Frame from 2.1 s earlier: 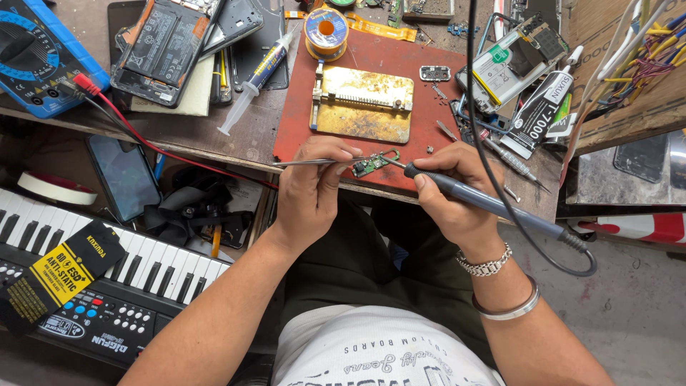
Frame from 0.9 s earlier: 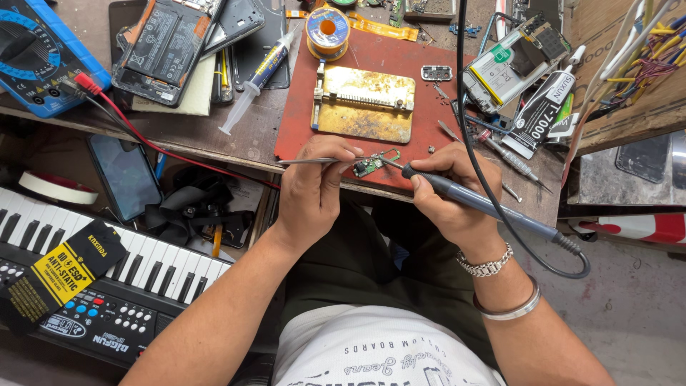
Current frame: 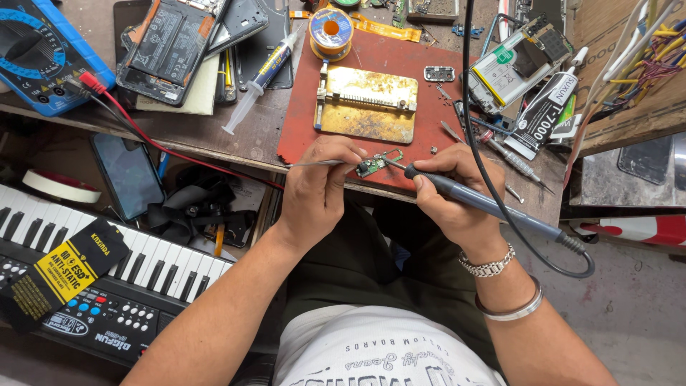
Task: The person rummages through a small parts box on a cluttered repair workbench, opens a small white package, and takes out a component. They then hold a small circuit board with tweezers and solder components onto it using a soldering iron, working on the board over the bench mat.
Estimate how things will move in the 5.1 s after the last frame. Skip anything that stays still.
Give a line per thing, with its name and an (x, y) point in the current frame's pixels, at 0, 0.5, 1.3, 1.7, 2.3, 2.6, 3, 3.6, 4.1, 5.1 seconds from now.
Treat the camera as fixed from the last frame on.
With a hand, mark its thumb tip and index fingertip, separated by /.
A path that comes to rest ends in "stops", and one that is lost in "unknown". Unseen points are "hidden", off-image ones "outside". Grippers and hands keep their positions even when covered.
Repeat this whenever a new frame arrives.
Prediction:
blue-gray soldering iron: (478, 199) (479, 199) (479, 199) (480, 198) (480, 199) (479, 198) (483, 197) (485, 196) (481, 193) (491, 184)
metal tweezers: (322, 163) (322, 163) (324, 163) (324, 163) (324, 164) (323, 163) (324, 163) (324, 163) (315, 156) (353, 153)
left hand: (350, 159)/(353, 155) (350, 159)/(353, 155) (350, 159)/(354, 156) (350, 159)/(354, 156) (350, 159)/(354, 156) (351, 160)/(354, 156) (351, 160)/(354, 156) (351, 160)/(354, 156) (340, 154)/(342, 152) (376, 184)/(349, 170)
right hand: (418, 177)/(423, 167) (418, 177)/(423, 167) (419, 176)/(424, 166) (419, 177)/(424, 166) (418, 177)/(424, 167) (418, 177)/(424, 166) (423, 174)/(428, 164) (431, 170)/(435, 160) (431, 167)/(436, 154) (441, 156)/(443, 144)

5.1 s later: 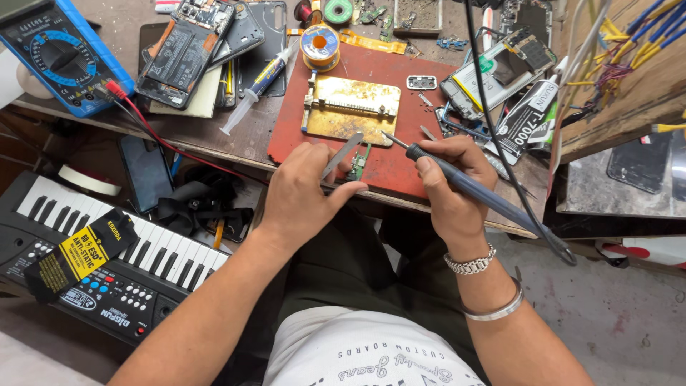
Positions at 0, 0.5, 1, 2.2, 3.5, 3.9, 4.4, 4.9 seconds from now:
blue-gray soldering iron: (473, 189) (475, 192) (481, 198) (482, 201) (480, 180) (478, 180) (489, 9) outside
metal tweezers: (340, 157) (344, 153) (344, 174) (342, 174) (348, 152) stops
left hand: (362, 187)/(335, 173) (362, 193)/(348, 138) (366, 198)/(332, 178) (367, 196)/(331, 178) (367, 178)/(350, 143) (368, 180)/(349, 146) (362, 177)/(353, 145) (360, 173)/(352, 147)
right hand: (423, 161)/(427, 150) (431, 167)/(435, 157) (441, 176)/(448, 167) (436, 175)/(444, 167) (431, 154)/(433, 143) (431, 152)/(435, 141) outside outside

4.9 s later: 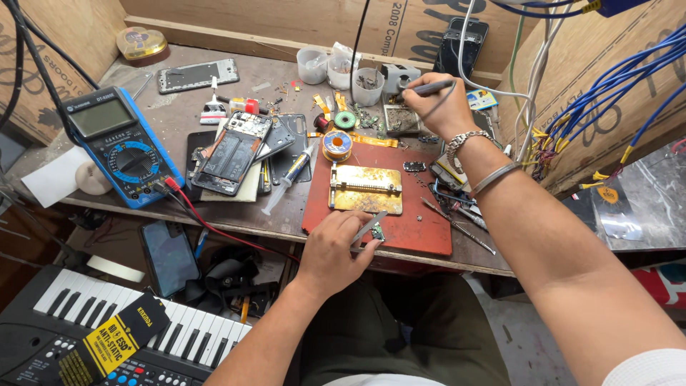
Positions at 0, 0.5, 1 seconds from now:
blue-gray soldering iron: (427, 89) (442, 62) (416, 86)
right hand: (395, 89)/(400, 87) (412, 49)/(423, 58) (374, 136)/(390, 145)

